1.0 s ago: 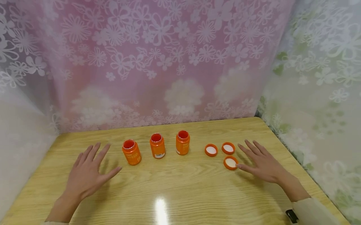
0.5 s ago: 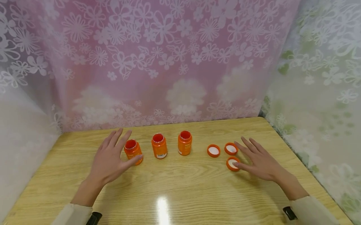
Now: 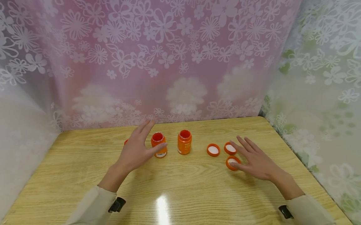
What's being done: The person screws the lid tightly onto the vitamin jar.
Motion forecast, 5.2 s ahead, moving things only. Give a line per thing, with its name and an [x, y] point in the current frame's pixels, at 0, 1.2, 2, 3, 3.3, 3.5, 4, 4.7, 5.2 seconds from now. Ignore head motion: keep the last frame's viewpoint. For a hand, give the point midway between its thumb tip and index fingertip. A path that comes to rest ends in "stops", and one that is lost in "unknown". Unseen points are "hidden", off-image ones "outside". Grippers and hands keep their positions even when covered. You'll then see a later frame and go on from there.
orange jar lid: [233, 163] [233, 163] [233, 163] [232, 162] [232, 163] [230, 162] [226, 148] [202, 125] [190, 125]
left hand: [166, 132] [190, 135] [191, 138] stops

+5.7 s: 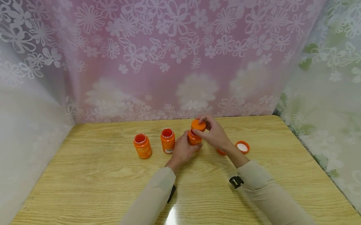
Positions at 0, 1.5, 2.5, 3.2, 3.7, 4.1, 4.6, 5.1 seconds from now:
orange jar lid: [199, 125] [196, 130] stops
right hand: [201, 128] [197, 130] [195, 134] [193, 132] [196, 133] stops

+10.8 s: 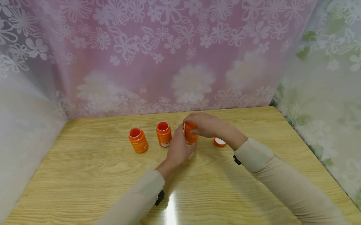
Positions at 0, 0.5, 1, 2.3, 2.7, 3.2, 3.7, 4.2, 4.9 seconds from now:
orange jar lid: [220, 142] [220, 142] [220, 142] [220, 142] [220, 142] [220, 142] [218, 140] [217, 140] [212, 124]
left hand: [193, 132] [172, 125] [167, 128] [168, 128] [170, 132] stops
right hand: [190, 128] [197, 121] [212, 124] [218, 137] [217, 138] [216, 137] [217, 139] [218, 141] [210, 123]

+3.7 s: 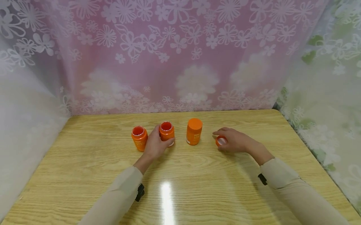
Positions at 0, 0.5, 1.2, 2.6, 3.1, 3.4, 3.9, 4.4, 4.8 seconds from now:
orange jar lid: [222, 141] [221, 141] [216, 125] [165, 119] [165, 123] [166, 124] stops
right hand: [220, 140] [220, 142] [214, 124] [168, 118] [168, 125] [169, 127] [169, 128] [169, 130] [164, 128]

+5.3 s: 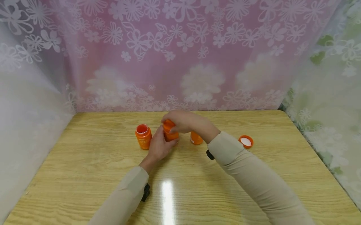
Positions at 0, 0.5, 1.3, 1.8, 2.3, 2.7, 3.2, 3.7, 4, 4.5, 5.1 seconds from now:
right hand: [170, 128] [171, 127] [173, 129] [171, 128] [171, 128] [165, 122] [170, 129] [171, 127] [172, 128] [171, 129] [169, 129]

